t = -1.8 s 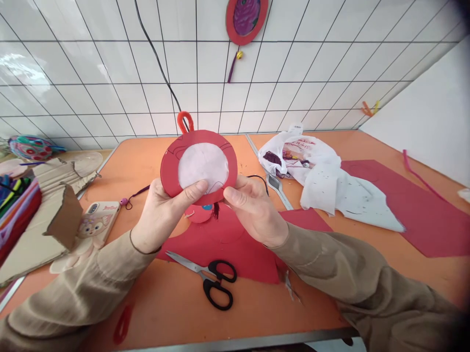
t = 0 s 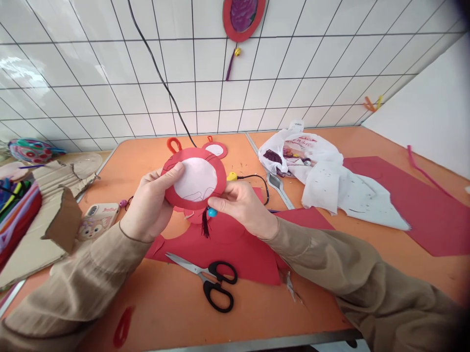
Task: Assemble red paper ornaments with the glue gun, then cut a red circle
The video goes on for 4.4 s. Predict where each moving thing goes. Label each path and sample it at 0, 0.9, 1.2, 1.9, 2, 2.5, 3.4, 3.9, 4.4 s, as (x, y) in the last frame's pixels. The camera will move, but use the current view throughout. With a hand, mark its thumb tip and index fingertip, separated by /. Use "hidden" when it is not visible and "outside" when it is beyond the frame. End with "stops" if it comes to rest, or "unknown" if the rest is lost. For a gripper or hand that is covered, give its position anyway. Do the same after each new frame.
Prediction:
red round paper ornament with white center, blue bead and tassel: (195, 179) (207, 163) (207, 163) (213, 174) (215, 178) (219, 187) (202, 199) (215, 210) (209, 184)
yellow hot glue gun: (231, 177) (231, 177) (231, 177) (231, 177) (231, 177) (219, 183) (209, 189) (275, 119) (344, 179)
left hand: (187, 164)/(188, 170) (210, 189)/(211, 175) (211, 190)/(213, 181) (211, 192)/(211, 191) (206, 193)/(207, 195) (211, 202)/(211, 200) (192, 192)/(198, 195) (193, 194)/(200, 201) (195, 182)/(198, 179)
right hand: (202, 204)/(206, 203) (212, 186)/(213, 180) (219, 179)/(218, 180) (228, 172)/(227, 162) (234, 169)/(233, 148) (236, 170)/(223, 165) (228, 184)/(208, 180) (263, 141)/(259, 122) (287, 189)/(299, 183)

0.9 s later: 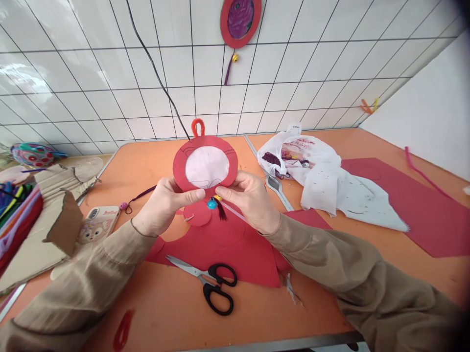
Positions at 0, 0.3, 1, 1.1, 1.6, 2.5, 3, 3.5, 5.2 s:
red round paper ornament with white center, blue bead and tassel: (206, 166) (206, 167) (212, 177) (214, 181) (218, 189) (201, 201) (214, 212) (208, 187) (209, 185)
yellow hot glue gun: (217, 198) (217, 198) (217, 198) (217, 198) (213, 194) (208, 191) (271, 123) (336, 182) (296, 203)
left hand: (209, 191)/(210, 178) (210, 192)/(212, 184) (210, 195)/(210, 194) (205, 196)/(206, 198) (210, 204)/(210, 202) (191, 195)/(197, 198) (192, 196)/(200, 204) (194, 185)/(197, 182) (178, 182)/(190, 184)
right hand: (211, 189)/(212, 183) (218, 181)/(217, 182) (227, 175)/(225, 165) (232, 172)/(231, 152) (234, 173)/(221, 168) (228, 187)/(207, 183) (261, 144)/(256, 126) (282, 191)/(294, 186) (273, 185)/(285, 199)

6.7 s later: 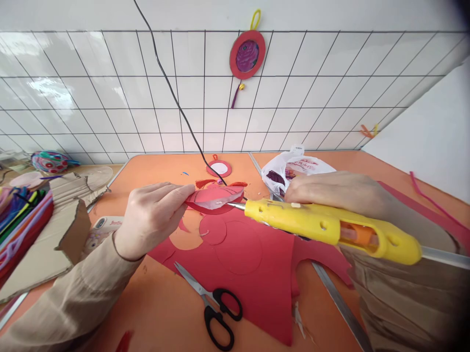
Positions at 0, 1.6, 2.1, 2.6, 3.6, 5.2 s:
red round paper ornament with white center, blue bead and tassel: (214, 197) (180, 170) (193, 185) (203, 194) (217, 206) (229, 219)
yellow hot glue gun: (323, 225) (204, 212) (189, 207) (205, 194) stops
left hand: (182, 191)/(196, 194) (136, 169)/(156, 167) (147, 177)/(172, 181) (164, 184)/(185, 192) (186, 197)/(200, 202) (216, 221)/(213, 227)
right hand: (293, 208)/(300, 218) (221, 205)/(203, 196) (208, 202)/(194, 198) (229, 165)/(217, 147) (221, 201)/(221, 211) (226, 187)/(242, 201)

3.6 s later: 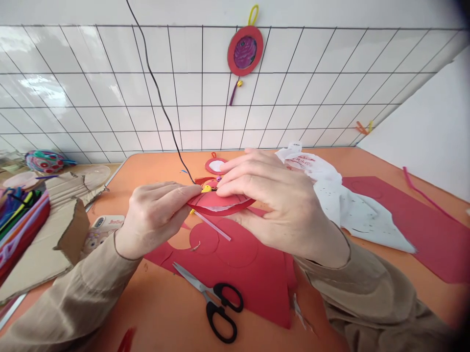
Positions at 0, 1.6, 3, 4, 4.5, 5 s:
red round paper ornament with white center, blue bead and tassel: (219, 201) (231, 214) (218, 223) (207, 192) stops
left hand: (187, 193)/(201, 198) (217, 217)/(214, 223) (218, 211)/(218, 223) (195, 180)/(203, 179) (209, 190)/(210, 191) (213, 197)/(209, 198)
right hand: (223, 196)/(223, 205) (227, 182)/(243, 196) (221, 206)/(235, 215) (204, 188)/(225, 190) (207, 186)/(227, 188) (221, 175)/(221, 157)

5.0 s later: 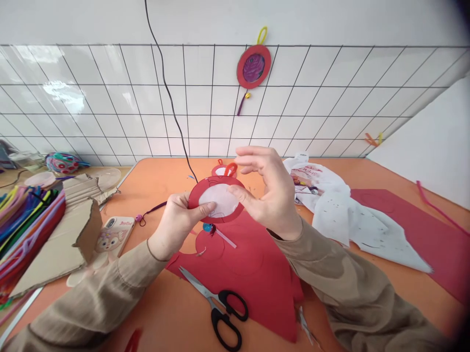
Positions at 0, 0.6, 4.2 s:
red round paper ornament with white center, blue bead and tassel: (217, 200) (217, 203) (206, 196)
left hand: (222, 203)/(218, 204) (222, 207)/(220, 209) (187, 193)/(205, 194)
right hand: (231, 183)/(231, 166) (231, 183)/(216, 183) unknown

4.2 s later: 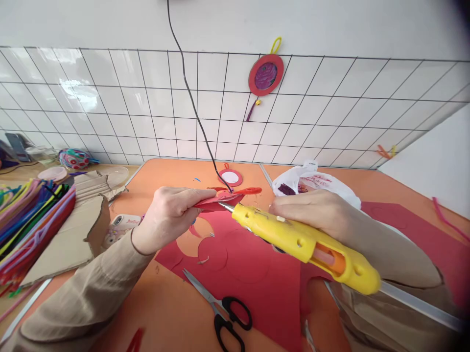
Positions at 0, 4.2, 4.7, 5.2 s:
red round paper ornament with white center, blue bead and tassel: (217, 200) (230, 220) (235, 229) (235, 227)
yellow hot glue gun: hidden (314, 184) (275, 196) (275, 196)
left hand: (198, 196)/(216, 198) (228, 214)/(231, 214) (233, 223)/(235, 231) (239, 231)/(224, 242)

